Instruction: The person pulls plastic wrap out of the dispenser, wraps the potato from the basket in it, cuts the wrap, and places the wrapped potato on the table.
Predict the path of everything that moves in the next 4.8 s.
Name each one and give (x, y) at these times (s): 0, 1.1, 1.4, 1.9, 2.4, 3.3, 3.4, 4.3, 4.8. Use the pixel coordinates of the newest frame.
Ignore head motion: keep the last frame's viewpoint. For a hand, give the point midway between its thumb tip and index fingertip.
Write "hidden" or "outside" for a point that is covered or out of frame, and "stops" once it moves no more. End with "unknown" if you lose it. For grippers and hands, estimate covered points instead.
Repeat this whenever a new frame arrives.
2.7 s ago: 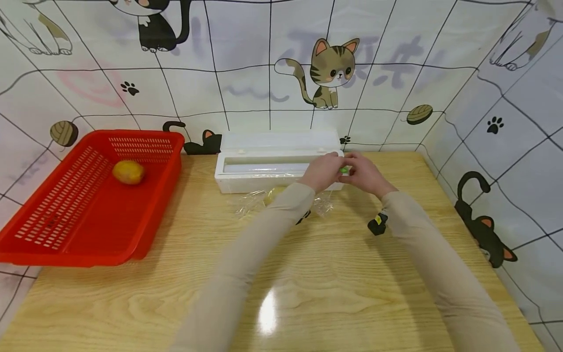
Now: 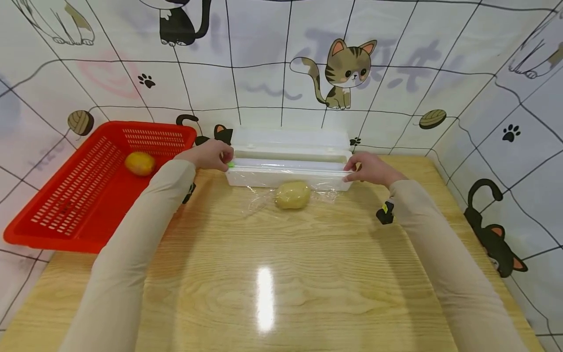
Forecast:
left hand: (232, 167) (247, 168) (250, 170) (255, 178) (270, 183) (277, 191) (277, 192) (271, 196) (267, 197)
right hand: (348, 176) (347, 173) (350, 183) (348, 193) (345, 198) (327, 197) (327, 198) (325, 203) (324, 205)

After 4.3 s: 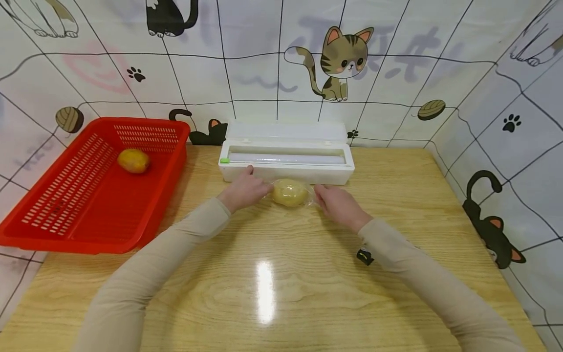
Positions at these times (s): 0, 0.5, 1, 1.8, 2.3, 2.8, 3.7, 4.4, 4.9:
pale yellow potato: (289, 193) (290, 190) (292, 190) (289, 199) (287, 204) (288, 204) (289, 206) (293, 209) (291, 210)
clear plastic wrap sheet: (291, 193) (290, 190) (292, 189) (289, 198) (287, 203) (288, 204) (292, 207) (297, 209) (295, 210)
left hand: (268, 192) (264, 192) (273, 184) (280, 202) (286, 200) (291, 204) (295, 201) (302, 209) (299, 209)
right hand: (322, 198) (321, 199) (313, 185) (300, 200) (296, 202) (299, 205) (310, 204) (317, 216) (311, 216)

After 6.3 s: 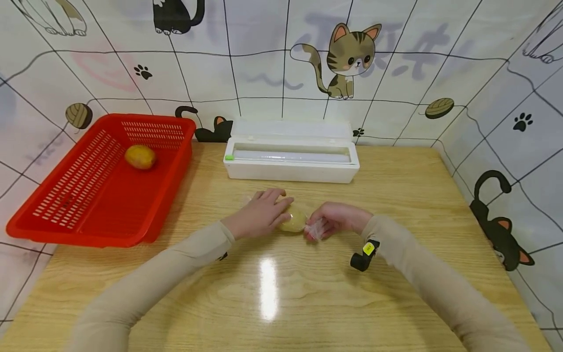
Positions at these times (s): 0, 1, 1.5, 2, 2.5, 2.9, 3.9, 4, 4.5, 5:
clear plastic wrap sheet: (296, 220) (288, 221) (289, 221) (289, 223) (291, 221) (290, 221) (293, 215) (289, 210) (282, 209) (284, 207)
left hand: (295, 208) (288, 202) (292, 203) (295, 205) (295, 205) (293, 204) (293, 212) (290, 211) (286, 214) (285, 213)
right hand: (310, 229) (300, 234) (307, 224) (308, 220) (302, 217) (298, 211) (307, 198) (303, 203) (287, 208) (294, 209)

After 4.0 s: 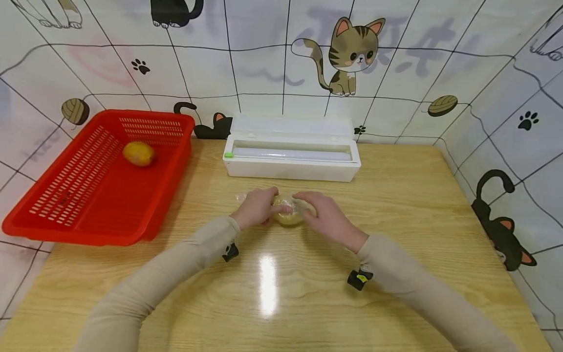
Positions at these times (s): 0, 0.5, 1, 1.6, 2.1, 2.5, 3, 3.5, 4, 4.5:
clear plastic wrap sheet: (289, 209) (282, 208) (284, 206) (280, 211) (271, 212) (267, 214) (277, 213) stops
left hand: (290, 210) (286, 213) (286, 212) (281, 216) (255, 214) (254, 213) (259, 224) (264, 223) (269, 226) (270, 225)
right hand: (303, 202) (288, 206) (294, 207) (281, 211) (275, 211) (275, 213) (276, 213) (278, 212) (280, 211) (277, 195)

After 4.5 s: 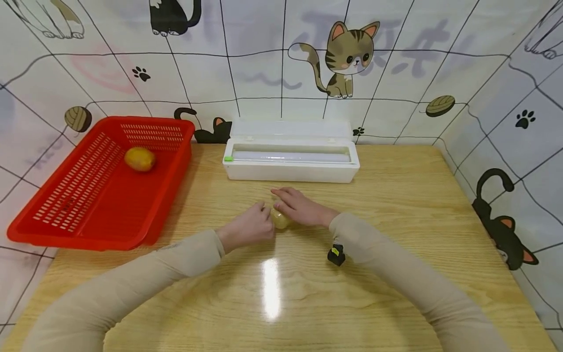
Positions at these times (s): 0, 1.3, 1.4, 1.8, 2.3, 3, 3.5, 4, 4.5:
pale yellow potato: (280, 217) (286, 211) (285, 211) (285, 219) (288, 224) (286, 221) (286, 224) stops
clear plastic wrap sheet: (279, 216) (285, 207) (284, 207) (285, 219) (286, 224) (285, 218) (285, 221) stops
left hand: (270, 227) (283, 234) (283, 232) (285, 217) (294, 223) (290, 221) (276, 223) (275, 226) (272, 228)
right hand: (277, 197) (283, 200) (283, 200) (283, 205) (282, 209) (286, 207) (282, 208) (278, 209) (277, 211)

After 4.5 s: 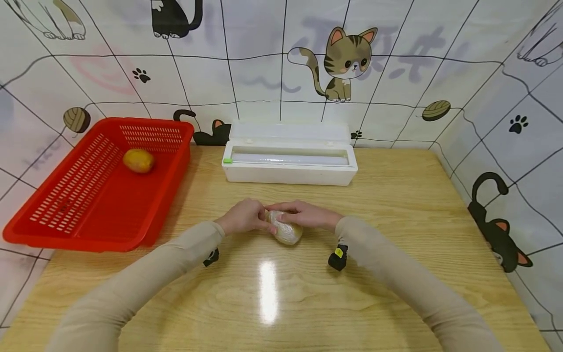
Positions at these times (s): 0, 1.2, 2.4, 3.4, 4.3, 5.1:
pale yellow potato: (286, 228) (293, 217) (297, 216) (289, 215) (281, 213) (291, 215)
clear plastic wrap sheet: (284, 227) (294, 216) (297, 216) (289, 215) (281, 213) (291, 215)
left hand: (271, 230) (295, 216) (298, 216) (288, 214) (288, 210) (295, 216)
right hand: (275, 212) (300, 199) (298, 213) (291, 216) (286, 206) (297, 215)

